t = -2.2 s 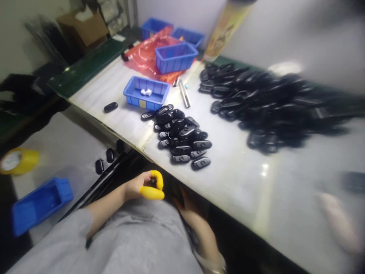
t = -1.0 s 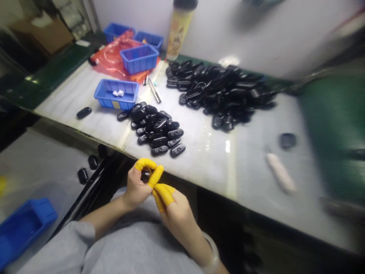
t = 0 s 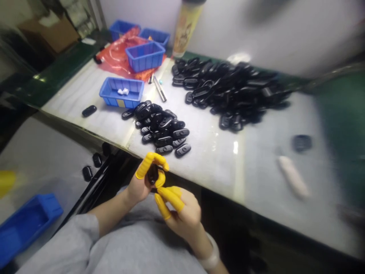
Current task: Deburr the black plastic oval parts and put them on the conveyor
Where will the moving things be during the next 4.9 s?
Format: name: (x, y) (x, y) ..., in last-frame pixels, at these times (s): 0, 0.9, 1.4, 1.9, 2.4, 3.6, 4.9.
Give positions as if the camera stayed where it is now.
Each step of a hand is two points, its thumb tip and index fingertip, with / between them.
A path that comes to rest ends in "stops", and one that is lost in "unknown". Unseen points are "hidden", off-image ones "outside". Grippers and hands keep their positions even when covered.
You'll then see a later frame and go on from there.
black plastic oval part: (152, 174) (158, 175) (152, 172) (143, 168) (149, 170) (157, 175) (145, 171)
left hand: (151, 154)/(162, 163) (149, 155)/(166, 163) (155, 181)/(157, 166) (138, 170)/(142, 158) (147, 178)/(148, 159) (165, 189)/(161, 169) (159, 173)/(153, 162)
right hand: (160, 195)/(156, 193) (162, 188)/(158, 182) (166, 195)/(166, 184) (172, 190)/(170, 185) (167, 190)/(166, 182) (154, 191)/(152, 190) (154, 189)/(148, 188)

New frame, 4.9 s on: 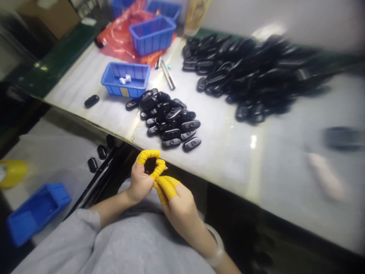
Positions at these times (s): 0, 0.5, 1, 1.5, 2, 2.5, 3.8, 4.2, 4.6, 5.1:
black plastic oval part: (150, 165) (150, 167) (149, 168) (152, 169) (150, 166) (166, 176) (167, 182) (166, 176) (168, 166) (167, 162)
left hand: (165, 167)/(159, 156) (159, 164)/(158, 155) (160, 168)/(159, 158) (158, 166)/(163, 160) (164, 172)/(158, 157) (164, 188)/(167, 157) (162, 183)/(168, 173) (165, 172)/(163, 164) (168, 168)/(165, 160) (176, 177)/(166, 162)
right hand: (159, 184)/(153, 182) (158, 181)/(154, 184) (152, 198)/(158, 207) (158, 193)/(157, 197) (158, 191)/(154, 189) (164, 179)/(165, 189) (165, 183)/(167, 196) (172, 180)/(171, 179) (169, 184)/(162, 182) (162, 198)/(163, 207)

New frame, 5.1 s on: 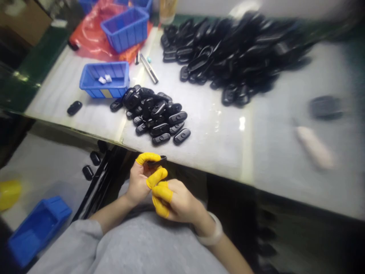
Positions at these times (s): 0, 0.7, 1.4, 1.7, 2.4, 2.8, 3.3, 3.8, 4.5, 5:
black plastic oval part: (158, 159) (160, 174) (160, 181) (163, 174) (159, 183) (160, 176) (161, 166) (158, 167) (174, 174) (145, 169)
left hand: (168, 173)/(157, 160) (159, 213)/(167, 172) (159, 228)/(174, 181) (160, 218)/(167, 168) (157, 207)/(173, 183) (161, 217)/(173, 178) (163, 174)/(160, 161) (162, 180)/(157, 160) (155, 190)/(162, 164) (144, 176)/(146, 160)
right hand: (157, 197)/(159, 206) (160, 201)/(153, 201) (152, 202)/(158, 205) (162, 204)/(156, 203) (153, 209)/(154, 210) (162, 200)/(158, 202) (160, 186)/(158, 191) (156, 192)/(160, 202) (167, 182)/(168, 185) (166, 182)/(164, 174)

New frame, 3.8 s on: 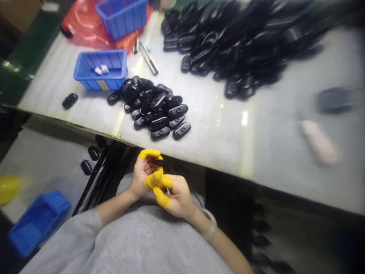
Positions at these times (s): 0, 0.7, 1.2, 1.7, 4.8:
black plastic oval part: (156, 161) (172, 169) (144, 164) (134, 152) (97, 131)
green-handled deburring tool: hidden hidden hidden (174, 166) (181, 169)
left hand: (160, 175)/(155, 154) (153, 185)/(160, 158) (142, 171)/(145, 155) (133, 151)/(134, 146) (102, 138)/(101, 122)
right hand: (154, 187)/(158, 196) (165, 177)/(167, 179) (165, 177)/(163, 169) (171, 172)/(170, 168) (180, 174)/(181, 166)

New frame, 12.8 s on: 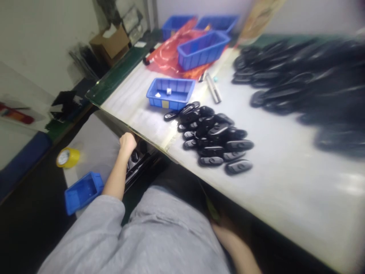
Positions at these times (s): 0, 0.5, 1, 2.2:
left hand: (137, 137)/(133, 138) (138, 138)/(135, 136) (154, 157)/(163, 153) (221, 205)/(240, 202)

